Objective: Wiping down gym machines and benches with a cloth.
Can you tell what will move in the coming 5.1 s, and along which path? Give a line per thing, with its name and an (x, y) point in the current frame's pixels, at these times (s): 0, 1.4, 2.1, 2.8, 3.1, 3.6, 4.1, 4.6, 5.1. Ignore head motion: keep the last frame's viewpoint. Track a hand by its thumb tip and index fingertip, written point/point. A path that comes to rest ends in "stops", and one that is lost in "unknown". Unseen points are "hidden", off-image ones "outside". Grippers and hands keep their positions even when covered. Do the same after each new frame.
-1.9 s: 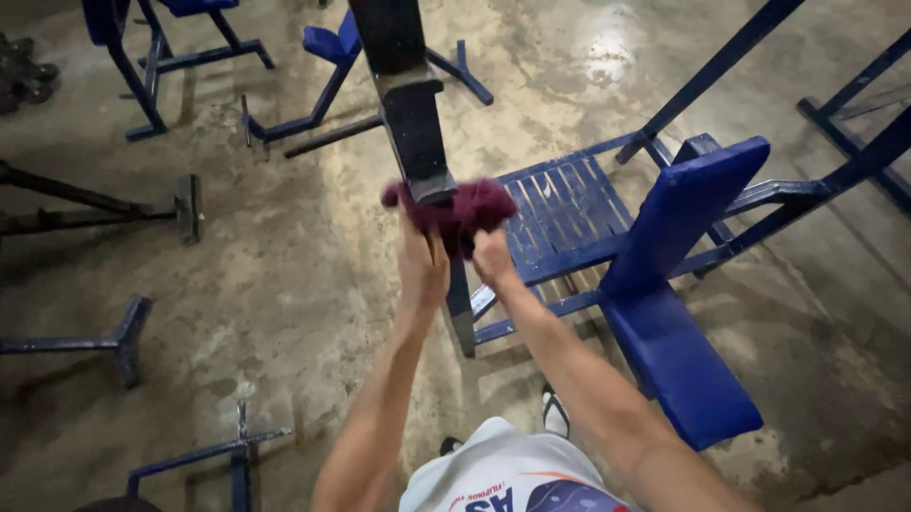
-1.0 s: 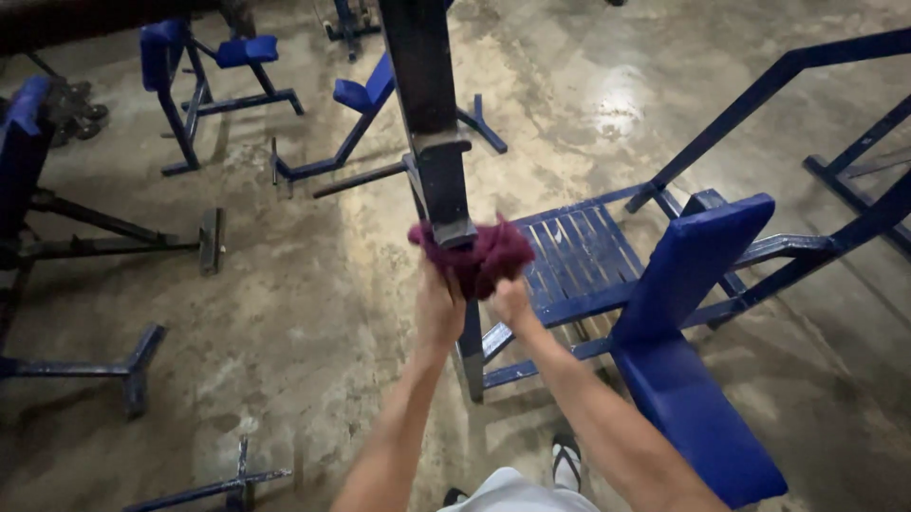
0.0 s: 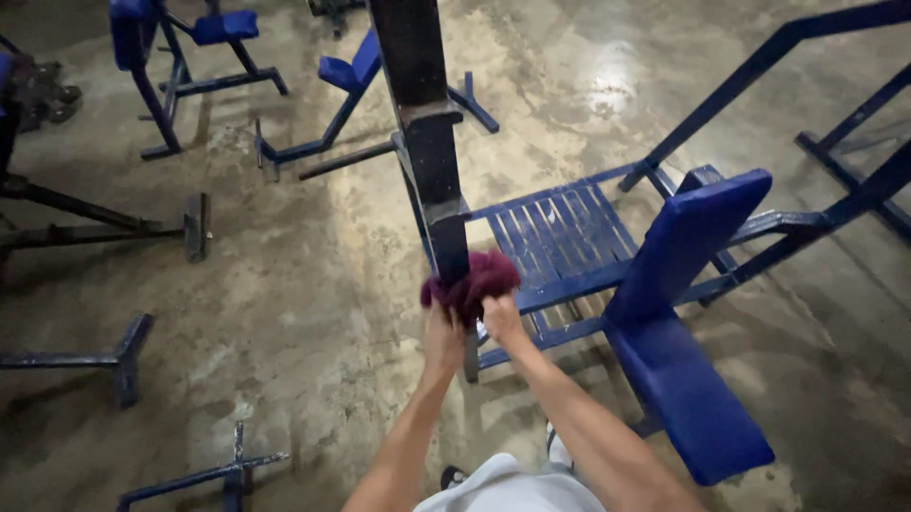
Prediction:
maroon cloth: (471, 283) (468, 273) (478, 312) (514, 327) (520, 316) (523, 309) (526, 306) (518, 293) (509, 296)
left hand: (452, 308)/(440, 287) (458, 292)/(433, 272) (478, 329)/(475, 315) (516, 350)/(500, 324) (520, 338)/(495, 314) (531, 334)/(504, 304) (515, 325)/(509, 309) (527, 322)/(519, 310) (523, 323)/(515, 307)
right hand: (484, 301)/(476, 288) (487, 299)/(477, 289) (486, 331)/(485, 315) (523, 343)/(522, 339) (525, 336)/(530, 339) (536, 327)/(541, 320) (540, 312)/(555, 296) (536, 323)/(543, 294) (522, 320)/(538, 295)

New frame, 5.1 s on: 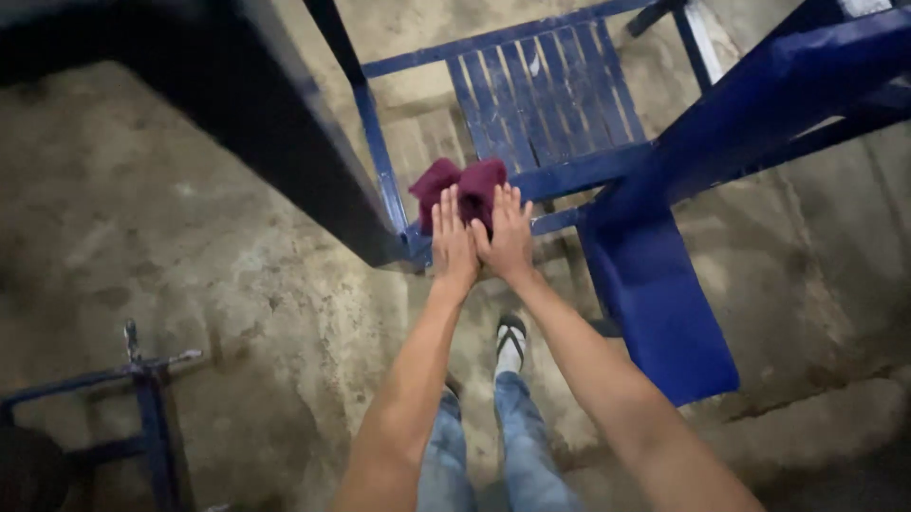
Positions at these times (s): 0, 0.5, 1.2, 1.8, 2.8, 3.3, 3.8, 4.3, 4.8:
maroon cloth: (460, 189) (442, 202) (578, 160) (497, 184) (569, 165) (583, 168) (447, 209) (459, 196) (591, 158)
left hand: (477, 229)/(468, 205) (463, 243)/(450, 225) (597, 195)/(592, 165) (517, 227)/(504, 211) (584, 204)/(578, 177) (589, 206)/(582, 186) (466, 243)/(464, 211) (490, 223)/(480, 190) (601, 195)/(589, 174)
right hand: (476, 225)/(501, 191) (473, 234)/(477, 196) (597, 197)/(612, 171) (519, 220)/(535, 186) (592, 208)/(610, 176) (602, 208)/(606, 201) (472, 241)/(477, 208) (494, 228)/(492, 195) (615, 195)/(615, 199)

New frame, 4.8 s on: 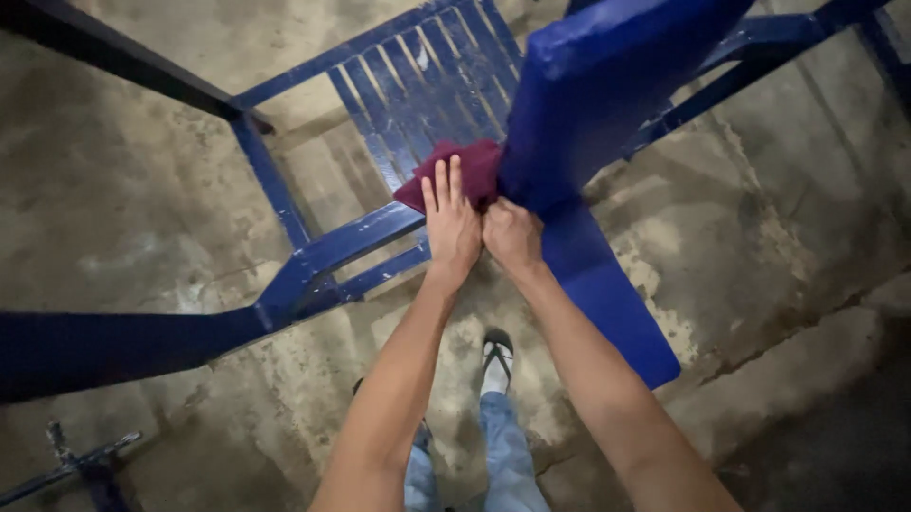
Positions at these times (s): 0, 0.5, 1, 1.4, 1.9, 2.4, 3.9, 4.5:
maroon cloth: (454, 175) (440, 192) (301, 271) (306, 257) (434, 191) (459, 181) (446, 186) (473, 217)
left hand: (475, 213)/(459, 191) (454, 225)/(441, 186) (318, 301)/(290, 269) (341, 281)/(316, 251) (460, 224)/(440, 199) (475, 218)/(462, 181) (463, 212)/(449, 190) (489, 252)/(468, 210)
right hand: (488, 211)/(491, 214) (468, 233)/(473, 238) (332, 308)/(326, 297) (348, 283)/(337, 253) (477, 224)/(481, 226) (488, 225)/(491, 228) (487, 218)/(482, 205) (507, 251)/(513, 254)

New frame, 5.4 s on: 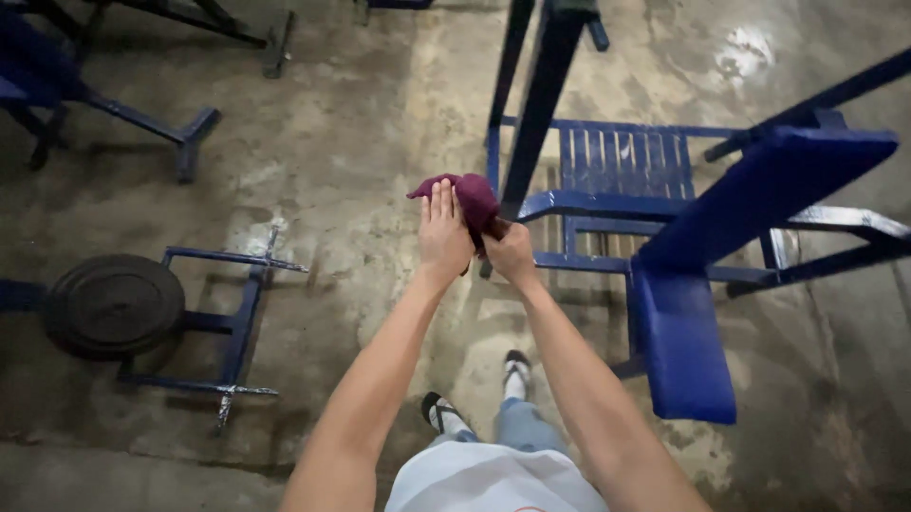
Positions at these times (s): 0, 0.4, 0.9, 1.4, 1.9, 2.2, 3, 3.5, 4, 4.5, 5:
maroon cloth: (463, 201) (411, 172) (342, 144) (250, 113) (251, 81) (275, 18) outside outside outside (508, 10) (485, 27)
left hand: (467, 226)/(451, 187) (414, 195)/(393, 153) (348, 169)/(324, 132) (256, 134)/(232, 97) (252, 100)/(238, 63) (268, 31)/outside outside outside outside outside (488, 9)/(499, 11)
right hand: (481, 228)/(479, 219) (433, 191)/(424, 191) (365, 159)/(362, 165) (264, 124)/(260, 130) (263, 92)/(261, 97) (292, 39)/(293, 44) outside outside outside/(457, 2) (513, 20)/(504, 30) (478, 31)/(473, 40)

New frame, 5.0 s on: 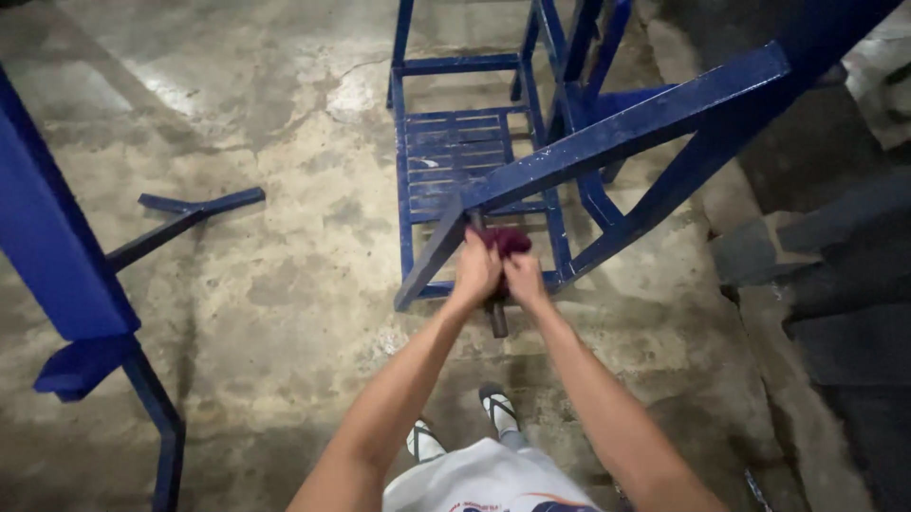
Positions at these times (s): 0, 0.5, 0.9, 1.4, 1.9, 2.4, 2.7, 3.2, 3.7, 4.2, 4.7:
maroon cloth: (501, 249) (509, 278) (502, 238) (490, 223) (488, 218) (498, 270) (490, 222) (516, 205) (570, 164) (546, 168) (558, 157)
left hand: (494, 242)/(476, 236) (505, 272)/(481, 248) (497, 236)/(481, 216) (484, 214)/(466, 217) (485, 215)/(468, 209) (492, 261)/(483, 245) (482, 220)/(471, 213) (503, 227)/(502, 183) (563, 196)/(558, 143) (514, 192)/(520, 145) (530, 156)/(520, 155)
right hand: (503, 257)/(502, 267) (513, 289)/(513, 294) (507, 258)/(507, 261) (491, 237)/(497, 244) (490, 235)/(492, 245) (498, 287)/(493, 289) (493, 239)/(497, 250) (536, 239)/(538, 255) (596, 178)/(606, 162) (556, 179)/(570, 151) (606, 167)/(615, 132)

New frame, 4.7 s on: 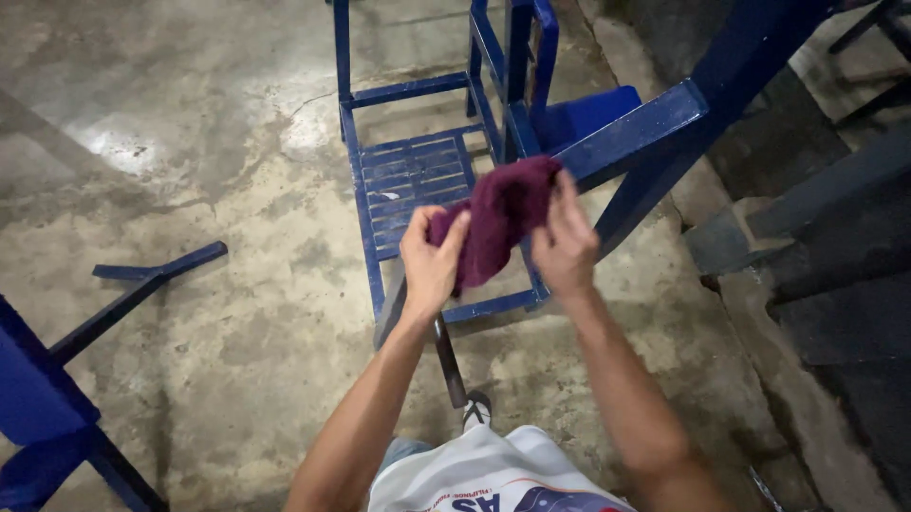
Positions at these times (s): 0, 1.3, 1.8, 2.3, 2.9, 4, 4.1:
maroon cloth: (492, 216) (444, 225) (480, 207) (424, 233) (405, 248) (407, 262) (404, 261)
left hand: (462, 219)/(452, 218) (443, 265)/(433, 232) (491, 239)/(482, 201) (421, 276)/(408, 239) (401, 290)/(393, 251) (413, 293)/(400, 266) (411, 295)/(399, 268)
right hand: (545, 219)/(548, 184) (450, 277)/(441, 243) (493, 241)/(494, 202) (422, 279)/(422, 238) (389, 291)/(395, 247) (398, 301)/(394, 261) (393, 305)/(394, 265)

